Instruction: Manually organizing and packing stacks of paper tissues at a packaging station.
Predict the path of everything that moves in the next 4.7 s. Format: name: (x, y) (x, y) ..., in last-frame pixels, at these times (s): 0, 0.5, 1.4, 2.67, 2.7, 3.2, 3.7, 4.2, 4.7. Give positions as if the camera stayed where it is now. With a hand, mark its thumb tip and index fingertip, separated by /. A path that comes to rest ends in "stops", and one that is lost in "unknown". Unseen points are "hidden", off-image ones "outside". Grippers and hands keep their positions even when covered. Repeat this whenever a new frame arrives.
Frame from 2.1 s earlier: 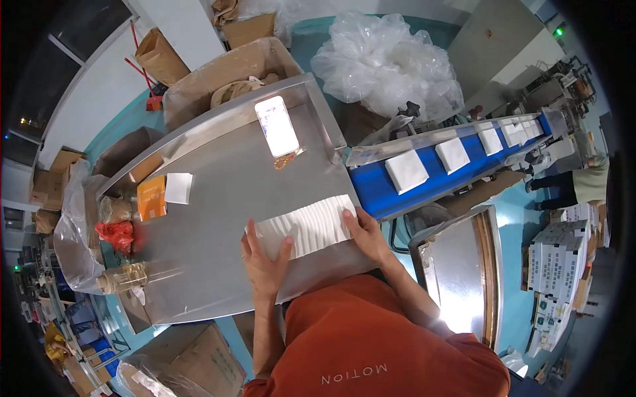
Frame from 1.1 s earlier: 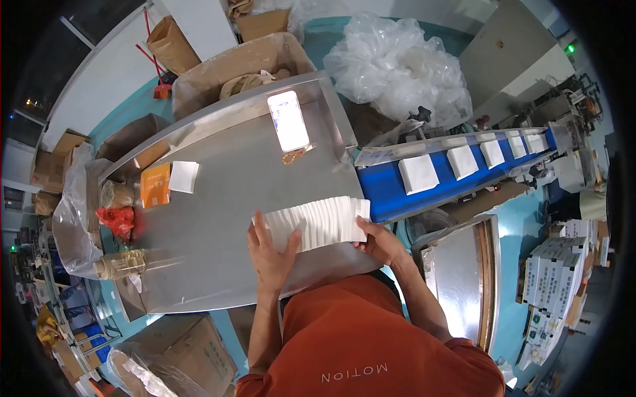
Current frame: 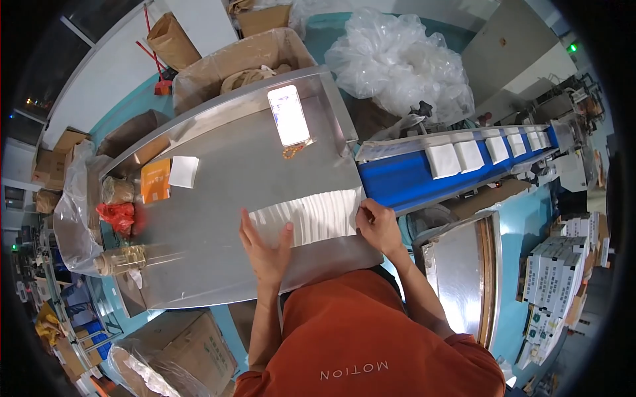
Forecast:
row of folded white tissues: (306, 218) (312, 216) (320, 215) stops
small white tissue stack: hidden (364, 200) (463, 156) (463, 156) (463, 156) (463, 156) (463, 156) (463, 156) hidden
small white tissue stack: hidden hidden hidden (369, 212) (369, 211) (502, 146) stops
small white tissue stack: hidden hidden hidden hidden hidden hidden hidden (354, 218) (519, 148)
left hand: (290, 226)/(243, 210) (301, 227)/(256, 206) (312, 231)/(270, 202) (320, 230)/(280, 199) (321, 230)/(281, 199) (329, 231)/(290, 198) (337, 231)/(297, 197) (330, 228)/(292, 197) (321, 224)/(290, 205)
right hand: (359, 211)/(361, 210) (357, 192)/(361, 197) (373, 201)/(363, 201) (356, 218)/(347, 221) (357, 217)/(348, 219) (347, 212)/(349, 206) (346, 211)/(346, 208) (355, 219)/(346, 222) (343, 209)/(344, 203)

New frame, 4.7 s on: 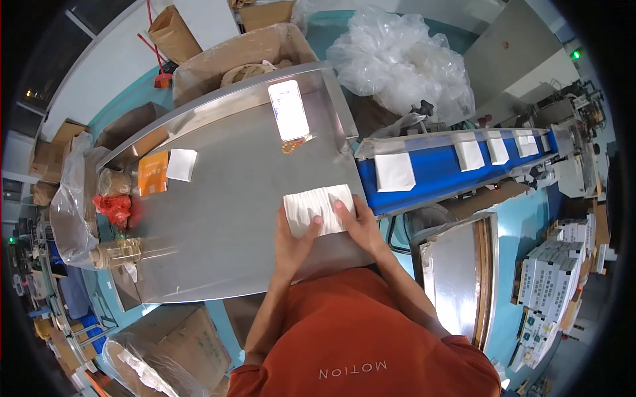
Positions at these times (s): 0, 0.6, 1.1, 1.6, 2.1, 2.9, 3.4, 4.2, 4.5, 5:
row of folded white tissues: (319, 209) (319, 212) (310, 208) (311, 207) (317, 209) (318, 206) (306, 203) (298, 205) (316, 210) (328, 211)
small white tissue stack: hidden hidden (388, 172) (433, 164) (350, 211) hidden hidden hidden hidden hidden
small white tissue stack: hidden hidden hidden hidden hidden hidden (349, 200) (508, 147) stops
left hand: (320, 220)/(288, 200) (339, 227)/(297, 192) (327, 225)/(303, 188) (327, 224)/(303, 187) (332, 223)/(305, 186) (341, 220)/(306, 187) (322, 215)/(299, 184) (305, 213)/(284, 183) (326, 217)/(303, 185) (329, 216)/(294, 194)
right hand: (342, 206)/(343, 200) (344, 207)/(337, 212) (401, 178)/(416, 176) (432, 169)/(439, 167) (347, 193)/(352, 187) (348, 190)/(338, 192) (350, 200)/(358, 185) (392, 188)/(405, 178) (397, 190)/(406, 197) (357, 202)/(347, 203)

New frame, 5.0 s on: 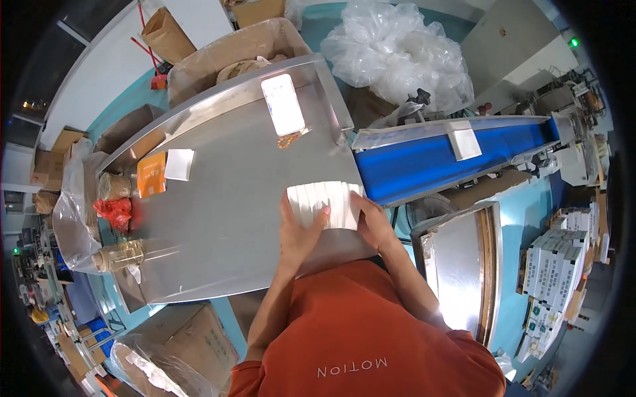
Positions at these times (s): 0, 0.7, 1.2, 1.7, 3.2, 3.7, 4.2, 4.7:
row of folded white tissues: (325, 203) (329, 203) (330, 202) (322, 200) (334, 200) (333, 202) (390, 161) (461, 180)
small white tissue stack: hidden (363, 201) (387, 165) (387, 165) (387, 165) hidden hidden hidden
small white tissue stack: hidden hidden hidden (341, 200) (489, 138) (489, 138) hidden hidden
left hand: (326, 209)/(290, 188) (334, 211)/(302, 189) (342, 212)/(306, 185) (339, 212)/(297, 184) (344, 214)/(324, 190) (350, 216)/(330, 188) (349, 231)/(338, 203) (408, 253)/(412, 238)
right hand: (354, 193)/(344, 195) (357, 199)/(349, 205) (349, 195)/(349, 197) (353, 200)/(345, 203) (350, 196)/(342, 202) (355, 202)/(349, 204) (389, 181)/(382, 185) (361, 282)/(364, 277)

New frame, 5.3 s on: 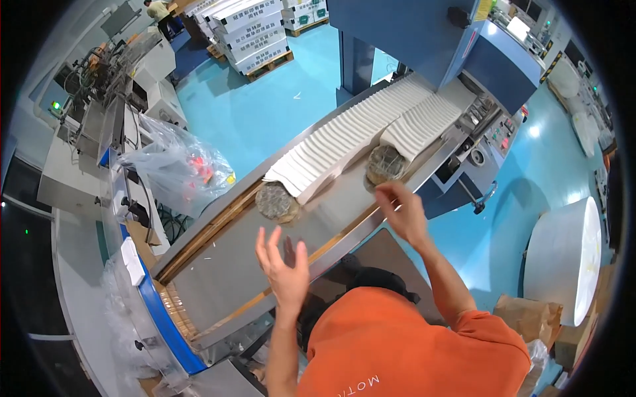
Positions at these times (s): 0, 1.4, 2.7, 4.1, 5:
long row of folded white tissues: (343, 137) (299, 173) outside outside outside
left hand: (300, 247)/(275, 230) (254, 215)/(251, 214) outside outside outside
right hand: (379, 196)/(380, 190) (359, 114)/(356, 103) (206, 384)/(211, 372) (213, 365)/(218, 360) (218, 370)/(225, 366)

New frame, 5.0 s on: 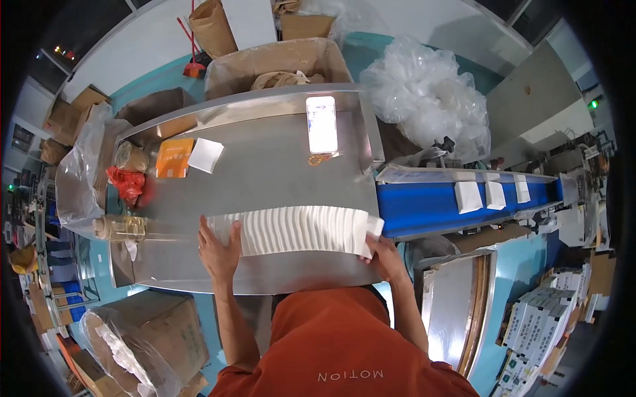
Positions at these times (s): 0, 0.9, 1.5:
small white tissue stack: (372, 234) (466, 196) (466, 196)
small white tissue stack: hidden (376, 236) (447, 201)
left hand: (236, 224)/(201, 215) (243, 223)/(206, 213) (253, 223)/(215, 211)
right hand: (368, 236)/(362, 236) (377, 233)/(370, 234) (382, 226)/(376, 224)

